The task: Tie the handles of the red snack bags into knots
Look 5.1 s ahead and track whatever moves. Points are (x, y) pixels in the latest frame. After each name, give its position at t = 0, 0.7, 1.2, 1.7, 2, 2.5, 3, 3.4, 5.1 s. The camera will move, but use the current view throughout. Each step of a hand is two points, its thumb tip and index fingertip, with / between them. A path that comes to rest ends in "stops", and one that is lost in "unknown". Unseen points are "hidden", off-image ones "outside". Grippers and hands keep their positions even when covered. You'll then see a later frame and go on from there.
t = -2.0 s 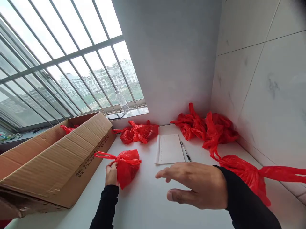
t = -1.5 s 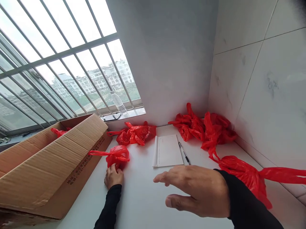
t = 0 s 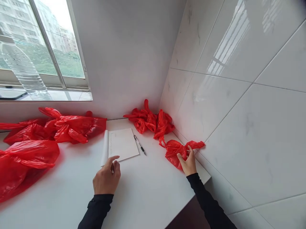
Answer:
red plastic snack bag: (177, 153) (143, 185) (141, 170) (141, 167) (140, 168) (135, 168) (140, 173) (138, 175) (144, 170)
left hand: (115, 163)/(118, 158) (136, 172)/(138, 167) (119, 162)/(121, 162) (115, 162)/(116, 162) (118, 164)/(116, 155) (118, 163)/(114, 174) (126, 171)/(120, 170) (124, 170)/(123, 166) (131, 170)/(128, 159)
right hand: (179, 153)/(187, 146) (150, 169)/(147, 164) (159, 161)/(158, 161) (164, 160)/(162, 159) (163, 161)/(162, 158) (146, 170)/(141, 163) (137, 175)/(137, 183) (140, 177)/(140, 164) (136, 175)/(135, 165)

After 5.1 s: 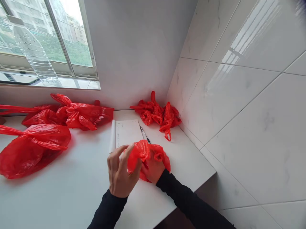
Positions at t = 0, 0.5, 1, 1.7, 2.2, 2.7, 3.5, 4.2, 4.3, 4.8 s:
red plastic snack bag: (149, 159) (142, 159) (140, 161) stops
left hand: (138, 157)/(135, 145) (126, 152)/(125, 152) (130, 150)/(125, 164) (121, 150)/(122, 157) (120, 150)/(121, 157) (120, 150)/(120, 158) (123, 151)/(122, 162) (123, 152)/(123, 162) (123, 152)/(123, 162) (122, 152)/(121, 163)
right hand: (141, 163)/(140, 153) (143, 160)/(141, 152) (144, 158)/(145, 148) (146, 159)/(147, 149) (142, 167)/(134, 159) (147, 162)/(143, 153) (148, 159)/(148, 153) (151, 159)/(148, 153) (151, 159)/(148, 154) (149, 162)/(144, 157)

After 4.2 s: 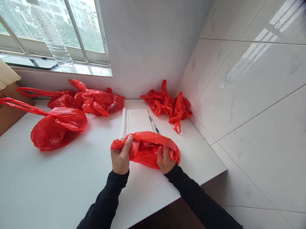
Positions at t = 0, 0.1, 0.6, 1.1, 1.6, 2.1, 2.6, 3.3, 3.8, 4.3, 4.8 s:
red plastic snack bag: (147, 149) (146, 149) (147, 149) (146, 149) (146, 149) (146, 149) (147, 148) (157, 163) (161, 214) (174, 222) outside
left hand: (132, 138)/(132, 147) (132, 138)/(133, 147) (132, 138)/(131, 148) (131, 137)/(131, 146) (131, 137)/(130, 148) (132, 138)/(132, 147) (131, 138)/(131, 144) (130, 170)/(140, 157) (103, 167)/(126, 162) (119, 171)/(130, 170) outside/(186, 202)
right hand: (159, 148)/(156, 142) (159, 148)/(156, 143) (157, 150)/(152, 145) (153, 159)/(144, 157) (157, 150)/(154, 145) (151, 154)/(148, 144) (152, 155)/(145, 150) (187, 141)/(184, 140) (215, 138)/(204, 136) (203, 180)/(191, 175) outside

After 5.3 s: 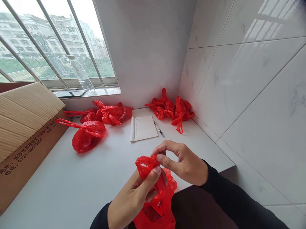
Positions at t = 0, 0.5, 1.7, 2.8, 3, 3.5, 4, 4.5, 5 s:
red plastic snack bag: (156, 202) (150, 189) (150, 187) (146, 175) (149, 176) (104, 143) (95, 138) stops
red plastic snack bag: (180, 112) (180, 112) (180, 112) (180, 112) (180, 112) (180, 112) (180, 112) (177, 112) (170, 118)
left hand: (160, 167)/(162, 183) (152, 164)/(149, 168) (133, 175)/(138, 156) (144, 177)/(148, 162) (142, 173)/(143, 170) (112, 148)/(106, 140) (121, 134)/(120, 129) (125, 136)/(124, 131) (132, 138)/(134, 136)
right hand: (157, 159)/(152, 159) (158, 176)/(153, 171) (153, 155)/(153, 157) (153, 172)/(145, 159) (157, 165)/(154, 154) (160, 161)/(158, 154) (159, 160)/(153, 156) (177, 123)/(176, 120) (174, 118)/(175, 117)

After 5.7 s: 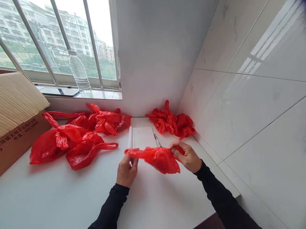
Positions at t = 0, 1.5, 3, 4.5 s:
red plastic snack bag: (160, 159) (160, 161) (154, 162) (172, 197)
left hand: (138, 156)/(139, 150) (138, 156)/(139, 153) (131, 155)/(133, 160) (153, 202)/(148, 192)
right hand: (172, 148)/(169, 149) (173, 157)/(173, 158) (177, 155)/(177, 156) unknown

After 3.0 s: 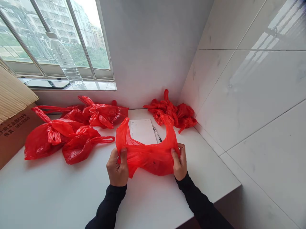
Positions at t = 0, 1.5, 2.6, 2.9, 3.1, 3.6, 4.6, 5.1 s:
red plastic snack bag: (149, 157) (163, 194) (164, 191) (160, 188) (158, 188) (159, 191) (164, 200) (165, 205)
left hand: (124, 150)/(127, 155) (146, 200)/(140, 190) (151, 201)/(141, 228) (146, 204)/(143, 215) (143, 200)/(138, 204) (133, 202)/(133, 214) outside/(133, 217) outside/(112, 211)

